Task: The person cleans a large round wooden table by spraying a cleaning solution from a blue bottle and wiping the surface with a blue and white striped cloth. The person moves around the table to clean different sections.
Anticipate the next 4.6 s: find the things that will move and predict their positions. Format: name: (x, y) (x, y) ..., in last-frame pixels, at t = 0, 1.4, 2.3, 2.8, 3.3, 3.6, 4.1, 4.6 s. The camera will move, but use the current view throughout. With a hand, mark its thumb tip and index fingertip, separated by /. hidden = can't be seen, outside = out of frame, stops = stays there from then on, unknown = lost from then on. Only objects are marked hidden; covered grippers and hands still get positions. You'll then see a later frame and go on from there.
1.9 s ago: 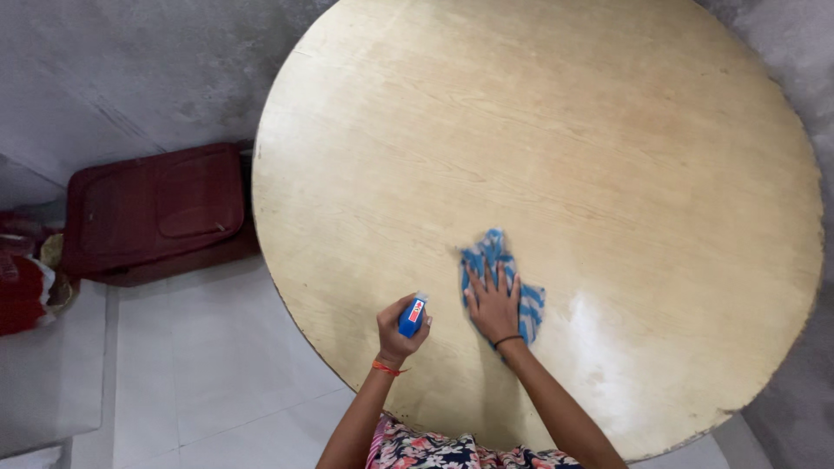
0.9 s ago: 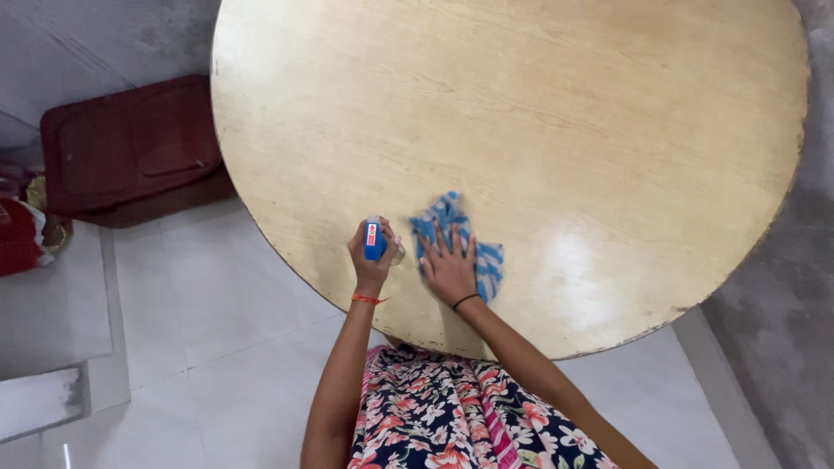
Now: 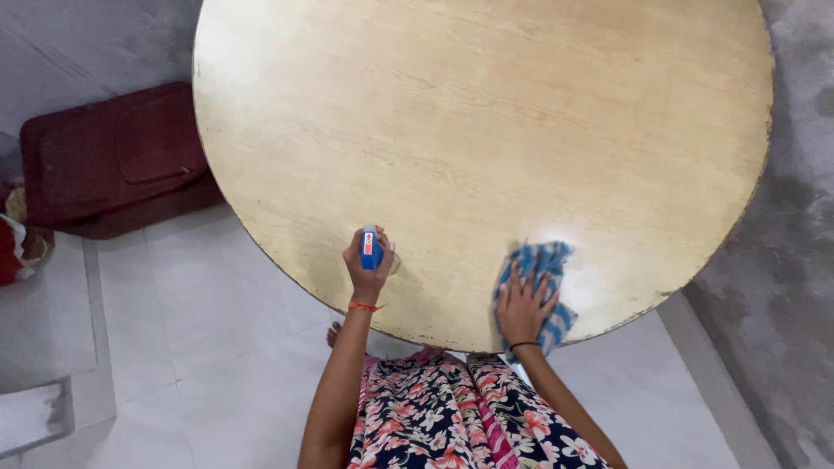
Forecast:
spray bottle with blue head: (373, 251) (266, 166) (215, 106) (211, 71) (202, 32) (190, 6) outside outside
blue and white striped cloth: (536, 294) (416, 226) (336, 122) (296, 161) (346, 88) (321, 135) (311, 48) (326, 14)
left hand: (391, 242)/(381, 232) (282, 148)/(277, 154) (234, 98)/(227, 88) (229, 60)/(226, 59) (221, 23)/(218, 21) outside outside outside
right hand: (503, 285)/(518, 259) (388, 228)/(392, 206) (309, 126)/(311, 106) (267, 176)/(266, 153) (320, 85)/(328, 63) (295, 130)/(309, 106) (288, 46)/(294, 20) (304, 3)/outside

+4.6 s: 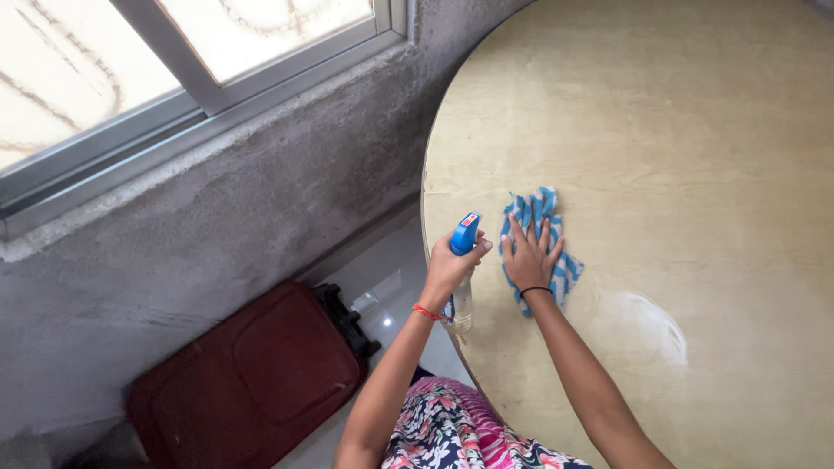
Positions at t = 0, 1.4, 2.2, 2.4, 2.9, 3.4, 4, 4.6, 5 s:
spray bottle with blue head: (461, 261) (481, 126) (462, 105) (482, 116) (501, 127) (504, 131) (507, 127) (483, 109) (445, 102)
blue and white striped cloth: (538, 249) (505, 240) (532, 206) (507, 224) (563, 180) (518, 221) (586, 228) (487, 213) (522, 181)
left hand: (490, 243)/(482, 239) (512, 118)/(496, 122) (490, 98)/(478, 99) (511, 112)/(500, 109) (517, 136)/(516, 123) (520, 138)/(520, 122) (524, 133)/(522, 122) (507, 108)/(500, 102) (469, 97)/(463, 96)
right hand: (505, 240)/(513, 213) (465, 244)/(471, 216) (503, 192)/(516, 174) (474, 217)/(484, 198) (538, 166)/(551, 149) (488, 214)/(501, 194) (560, 209)/(581, 194) (445, 209)/(455, 191) (490, 169)/(509, 149)

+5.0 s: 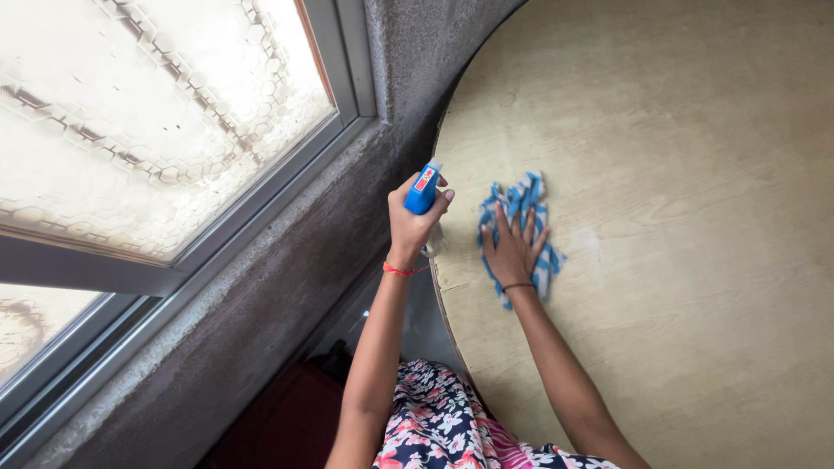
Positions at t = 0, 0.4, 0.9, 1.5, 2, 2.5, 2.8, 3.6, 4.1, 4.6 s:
spray bottle with blue head: (425, 201) (425, 187) (425, 163) (448, 165) (450, 161) (457, 163) (457, 170) (531, 232) (547, 277) (579, 278)
blue and white striped cloth: (520, 237) (475, 248) (499, 155) (467, 149) (563, 119) (575, 268) (547, 233) (626, 342) (633, 278) (635, 360)
left hand: (452, 191)/(444, 188) (451, 181)/(443, 176) (449, 155)/(441, 149) (471, 173)/(460, 146) (472, 168)/(462, 142) (478, 170)/(471, 146) (481, 173)/(474, 158) (554, 236)/(546, 221) (572, 281)/(560, 264) (612, 284)/(596, 257)
right hand: (481, 230)/(497, 202) (430, 255)/(441, 230) (467, 147)/(476, 123) (431, 159)/(437, 127) (535, 103)/(550, 85) (538, 251)/(558, 228) (520, 230)/(533, 201) (587, 323)/(621, 303) (601, 261)/(622, 238) (597, 334)/(627, 316)

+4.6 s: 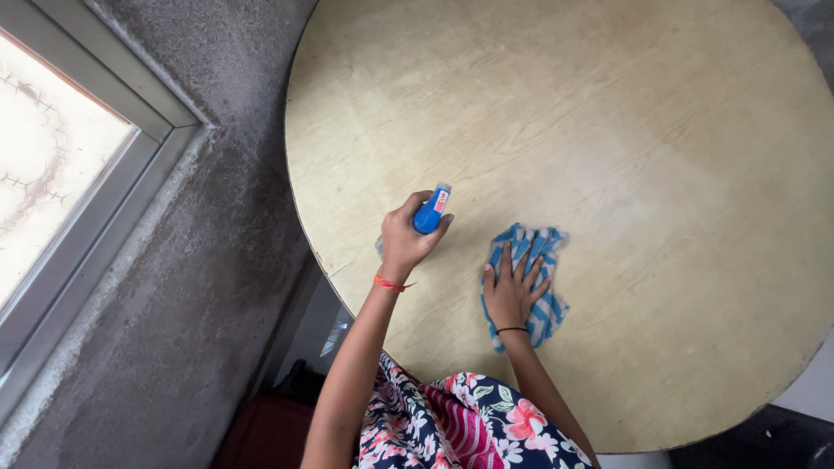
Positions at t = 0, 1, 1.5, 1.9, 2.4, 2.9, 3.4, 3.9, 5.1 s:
spray bottle with blue head: (422, 219) (489, 219) (485, 266) (454, 282) (446, 303) (454, 302) (458, 301) stops
blue and white striped cloth: (524, 281) (549, 307) (578, 306) (552, 312) (527, 264) (468, 238) (555, 222) (494, 178) (572, 198)
left hand: (451, 216)/(433, 196) (522, 198)/(506, 205) (507, 229)/(498, 230) (469, 266)/(456, 260) (463, 288)/(447, 277) (468, 290)/(453, 277) (472, 286)/(455, 276) (474, 288)/(459, 276) (474, 293)/(459, 282)
right hand: (488, 269)/(508, 244) (512, 291)/(533, 267) (545, 297)/(560, 272) (517, 316)/(521, 286) (498, 270)/(498, 242) (448, 254)/(435, 230) (525, 220)/(531, 193) (467, 182)/(462, 157) (542, 194)/(551, 167)

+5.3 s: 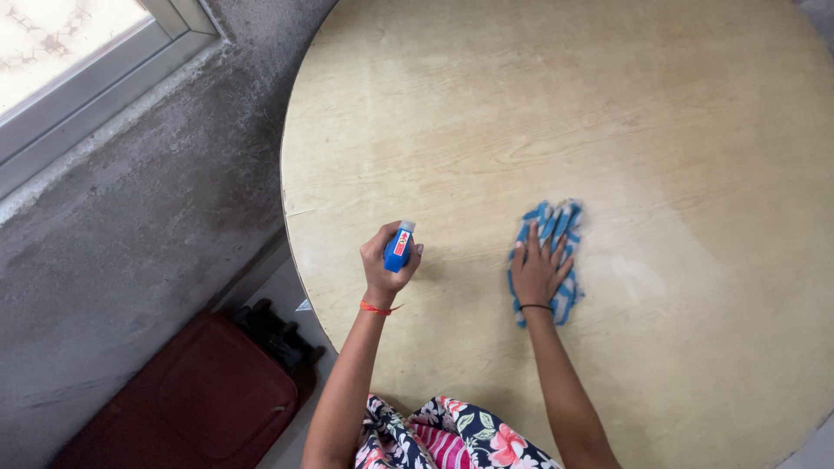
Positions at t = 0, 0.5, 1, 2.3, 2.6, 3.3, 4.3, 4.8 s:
spray bottle with blue head: (399, 249) (412, 306) (404, 361) (410, 384) (412, 391) (401, 401) (285, 459) (274, 448)
blue and white striped cloth: (546, 261) (489, 231) (485, 297) (417, 290) (438, 239) (450, 337) (378, 392) (381, 393)
left hand: (418, 243)/(407, 227) (431, 299)/(421, 282) (425, 351)/(412, 334) (434, 377)/(417, 359) (436, 387)/(422, 368) (419, 395)/(406, 377) (298, 439)/(285, 431) (285, 427)/(274, 419)
right hand: (518, 246)/(535, 223) (460, 230)/(463, 202) (451, 303)/(448, 275) (385, 311)/(374, 284) (407, 245)/(401, 220) (421, 348)/(413, 318) (358, 421)/(340, 401) (346, 423)/(338, 385)

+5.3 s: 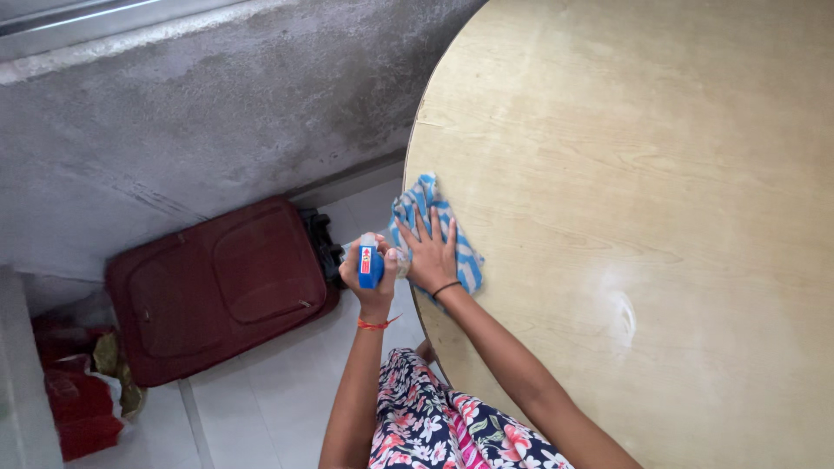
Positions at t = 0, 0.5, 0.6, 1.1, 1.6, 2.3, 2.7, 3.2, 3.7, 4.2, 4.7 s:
spray bottle with blue head: (375, 263) (397, 281) (403, 288) (480, 339) (570, 373) (675, 368) (663, 372) (634, 400) (564, 442) (487, 426) (484, 429)
blue and white striped cloth: (434, 238) (467, 248) (472, 268) (541, 386) (626, 379) (743, 370) (746, 367) (739, 389) (630, 417) (517, 355) (667, 394)
left hand: (390, 248)/(380, 238) (414, 271)/(405, 261) (420, 279)/(412, 268) (502, 335)/(496, 321) (592, 380)/(585, 355) (711, 375)/(696, 348) (717, 374)/(690, 361) (654, 398)/(644, 389) (583, 432)/(576, 427) (502, 410)/(494, 403) (498, 411)/(491, 406)
right hand: (399, 249)/(399, 216) (434, 242)/(442, 213) (438, 266)/(446, 236) (502, 380)/(514, 351) (589, 362)/(610, 337) (710, 351)/(731, 328) (715, 349)/(734, 326) (709, 368)/(729, 347) (588, 421)/(597, 388) (489, 373)/(478, 346) (632, 380)/(647, 354)

